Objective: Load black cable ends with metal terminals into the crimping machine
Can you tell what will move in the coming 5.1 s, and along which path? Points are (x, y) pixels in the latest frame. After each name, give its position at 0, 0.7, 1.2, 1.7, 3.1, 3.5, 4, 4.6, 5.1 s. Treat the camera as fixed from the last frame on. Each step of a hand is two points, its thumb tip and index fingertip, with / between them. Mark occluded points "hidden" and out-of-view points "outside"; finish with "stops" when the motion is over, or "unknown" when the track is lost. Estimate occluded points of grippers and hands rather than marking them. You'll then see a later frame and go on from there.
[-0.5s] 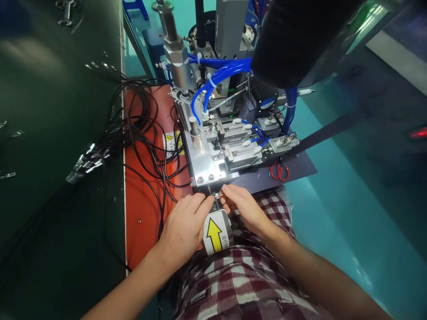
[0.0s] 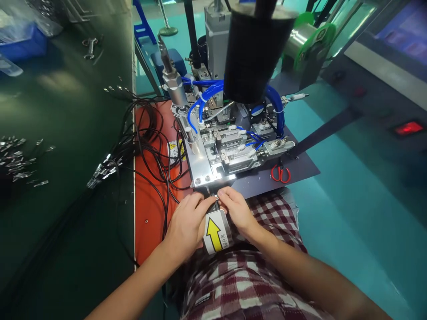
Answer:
black cable with metal terminal: (169, 187) (164, 192) (162, 178) (176, 185) stops
black cable with metal terminal: hidden hidden hidden (160, 214) (165, 203) (165, 200) stops
left hand: (205, 210)/(214, 199) (177, 224)/(189, 203) (169, 211)/(180, 192) (164, 246)/(156, 264) (219, 226)/(220, 209) (219, 217)/(218, 218) (214, 213)/(217, 218) (216, 215)/(217, 214) (215, 210)/(210, 217)
right hand: (217, 190)/(221, 200) (234, 187)/(227, 196) (255, 204)/(252, 209) (200, 290)/(185, 288) (219, 223)/(216, 222) (228, 202)/(225, 205) (221, 206)/(221, 211) (217, 218)/(218, 224) (211, 219)/(214, 228)

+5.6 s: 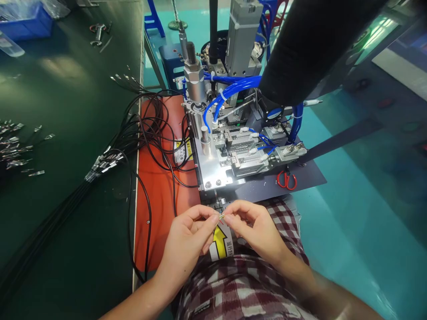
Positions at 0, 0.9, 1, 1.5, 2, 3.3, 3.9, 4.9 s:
left hand: (221, 213)/(218, 221) (221, 214)/(219, 220) (221, 215)/(220, 221) (226, 218)/(221, 221) (222, 217)/(218, 224) (223, 218)/(221, 222) (213, 213)/(223, 207) (210, 213)/(221, 204)
right hand: (223, 218)/(225, 221) (224, 217)/(226, 223) (226, 218)/(226, 225) (226, 215)/(227, 222) (226, 220)/(228, 228) (224, 215)/(230, 224) (229, 197)/(234, 206) (227, 197)/(231, 203)

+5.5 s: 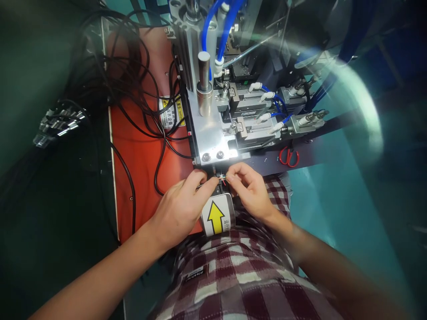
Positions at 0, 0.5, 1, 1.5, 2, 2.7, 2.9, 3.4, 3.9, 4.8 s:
left hand: (207, 191)/(216, 182) (208, 191)/(216, 181) (208, 191)/(216, 181) (207, 191)/(216, 181) (207, 190)/(215, 180) (205, 190)/(215, 180) (205, 190)/(216, 180) (203, 189)/(217, 180) (203, 189)/(217, 180) (204, 200)/(220, 180)
right hand: (228, 175)/(230, 180) (227, 175)/(230, 181) (228, 175)/(230, 182) (226, 174)/(227, 180) (226, 176)/(224, 179) (225, 185)/(226, 189) (228, 183)/(227, 188) (227, 179)/(229, 183) (225, 174)/(228, 180) (225, 171)/(227, 181)

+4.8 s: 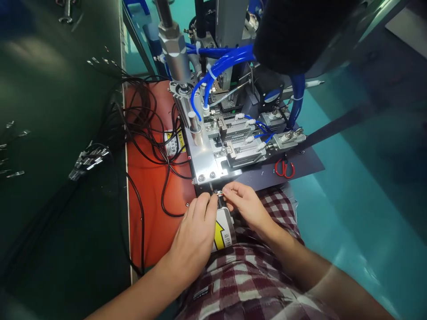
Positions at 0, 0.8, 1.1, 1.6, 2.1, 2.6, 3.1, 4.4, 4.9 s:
black cable with metal terminal: (163, 193) (161, 193) (160, 192) (159, 186) (160, 164) (160, 168) stops
black cable with metal terminal: (140, 200) (140, 200) (140, 200) (140, 200) (140, 200) (140, 200) (150, 205) (127, 257) (125, 258)
left hand: (206, 215)/(218, 196) (204, 214)/(214, 197) (189, 232)/(188, 207) (187, 228)/(187, 204) (183, 213)/(180, 189) (122, 225)/(148, 205) (110, 217)/(112, 201) (219, 219)/(225, 218) (219, 219)/(226, 213)
right hand: (221, 188)/(225, 197) (219, 188)/(227, 200) (220, 191)/(227, 200) (241, 189)/(235, 195) (253, 214)/(250, 217) (266, 228)/(262, 230) outside/(202, 299) (233, 208)/(234, 215) (229, 204)/(229, 210)

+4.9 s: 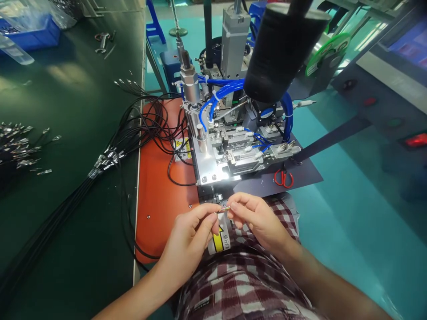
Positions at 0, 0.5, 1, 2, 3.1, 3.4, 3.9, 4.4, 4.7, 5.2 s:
left hand: (219, 215)/(225, 213) (220, 214)/(226, 210) (218, 211)/(222, 198) (223, 214)/(217, 216) (217, 209)/(218, 220) (218, 211)/(219, 217) (221, 212)/(221, 219) (218, 210)/(217, 218) (219, 212)/(217, 218) (219, 221)/(221, 223)
right hand: (228, 202)/(228, 209) (228, 208)/(228, 212) (225, 212)/(224, 216) (220, 220)/(224, 230) (222, 214)/(225, 221) (227, 219)/(226, 225) (227, 212)/(229, 220) (227, 211)/(225, 217) (220, 213)/(221, 218) (225, 216)/(228, 222)

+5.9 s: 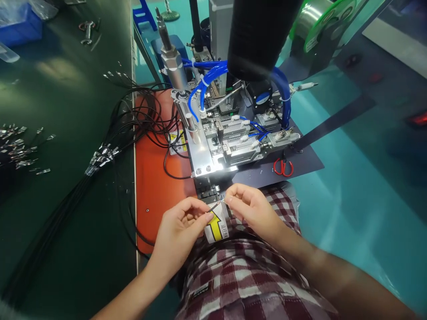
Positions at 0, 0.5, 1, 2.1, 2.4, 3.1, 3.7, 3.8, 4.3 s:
black cable with metal terminal: (139, 233) (144, 230) (146, 229) stops
left hand: (215, 212)/(210, 213) (205, 198)/(214, 189) stops
right hand: (223, 195)/(230, 205) (219, 183)/(225, 191) (217, 184)/(223, 191) (221, 185)/(224, 190) (220, 185)/(224, 190) (220, 184)/(224, 190) (220, 185)/(224, 190) (220, 185)/(224, 191) (225, 183)/(229, 189)

